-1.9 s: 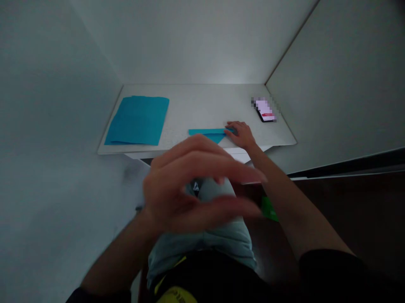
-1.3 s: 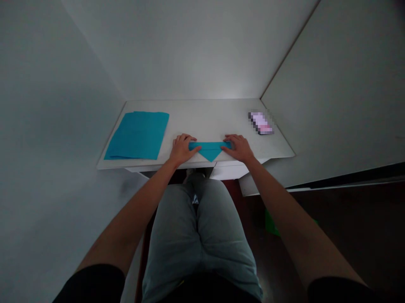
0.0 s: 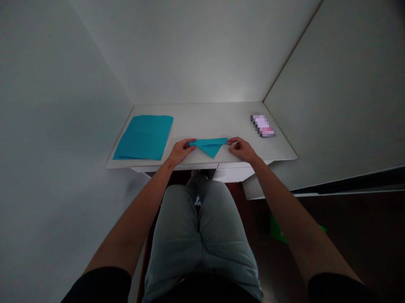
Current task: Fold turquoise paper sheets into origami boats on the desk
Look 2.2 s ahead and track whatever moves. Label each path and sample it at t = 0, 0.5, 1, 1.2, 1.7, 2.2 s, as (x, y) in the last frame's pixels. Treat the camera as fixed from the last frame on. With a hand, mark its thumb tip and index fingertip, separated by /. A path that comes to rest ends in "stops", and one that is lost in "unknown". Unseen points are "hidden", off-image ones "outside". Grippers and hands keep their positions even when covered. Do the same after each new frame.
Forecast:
right hand: (229, 149)/(226, 141) (222, 151)/(223, 139) (224, 145)/(225, 144) (223, 146)/(224, 146) (219, 151)/(222, 147) (225, 147)/(224, 144)

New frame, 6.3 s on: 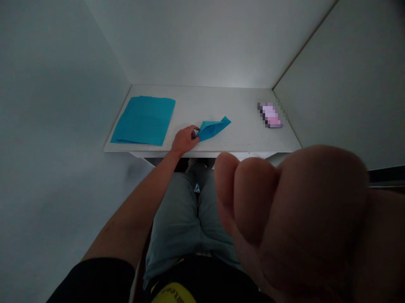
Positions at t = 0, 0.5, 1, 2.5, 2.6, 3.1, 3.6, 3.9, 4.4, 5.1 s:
folded turquoise paper boat: (213, 129) (212, 128) (212, 129) (210, 137) (210, 138) (207, 138) (210, 140) (210, 148) (212, 134) (207, 139)

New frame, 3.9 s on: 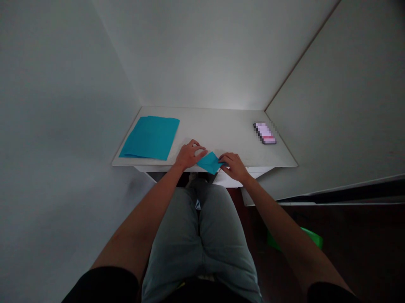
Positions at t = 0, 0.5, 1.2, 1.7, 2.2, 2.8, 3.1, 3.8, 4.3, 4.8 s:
folded turquoise paper boat: (211, 163) (212, 149) (207, 154) (211, 155) (211, 152) (204, 140) (206, 143) (204, 149) (204, 149) (205, 143)
right hand: (218, 165)/(219, 163) (217, 151)/(217, 149) (209, 159)/(206, 152) (220, 158)/(218, 150) (213, 149)/(217, 139) (209, 151)/(210, 143) (212, 148)/(210, 141) (208, 151)/(208, 147) (208, 153)/(207, 146) (211, 147)/(211, 147)

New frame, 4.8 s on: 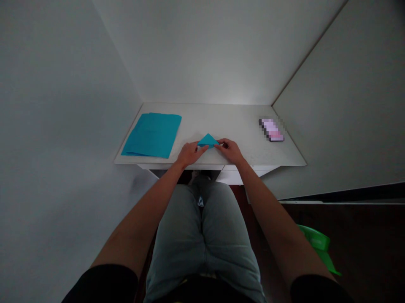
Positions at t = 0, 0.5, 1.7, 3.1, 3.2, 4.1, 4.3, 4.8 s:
left hand: (208, 146)/(203, 150) (206, 145)/(203, 139) (203, 141)/(203, 144) (205, 140)/(199, 137) (208, 145)/(202, 138) (193, 131)/(192, 142) stops
right hand: (214, 144)/(214, 144) (217, 142)/(217, 142) (217, 140)/(219, 147) (223, 135)/(223, 141) (221, 137)/(222, 142) (222, 136)/(218, 149) (234, 131)/(223, 137) (215, 147)/(217, 145)

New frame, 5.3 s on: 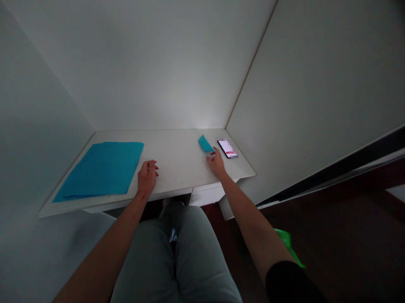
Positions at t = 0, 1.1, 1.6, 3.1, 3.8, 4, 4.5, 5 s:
folded turquoise paper boat: (206, 145) (214, 140) stops
turquoise paper sheet: (104, 169) (110, 169) (115, 168) (173, 172) (171, 173) (174, 169) (173, 170) (169, 170)
left hand: (153, 161)/(156, 163) (131, 191)/(119, 180) (118, 189)/(123, 183) (147, 149)/(160, 153) (176, 172)/(176, 161) (180, 176)/(190, 172) (169, 174)/(162, 162) (170, 173)/(152, 159)
right hand: (207, 157)/(210, 148) (204, 155)/(206, 148) (205, 154)/(207, 151) (205, 153)/(206, 151) (204, 151)/(206, 153) (203, 151)/(206, 153) (203, 151)/(205, 154) (186, 167)/(186, 160)

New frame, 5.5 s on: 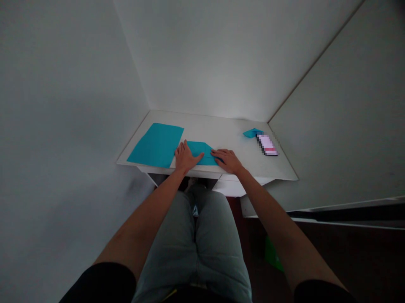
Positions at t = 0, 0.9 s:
left hand: (202, 153)/(186, 139) (209, 168)/(210, 154)

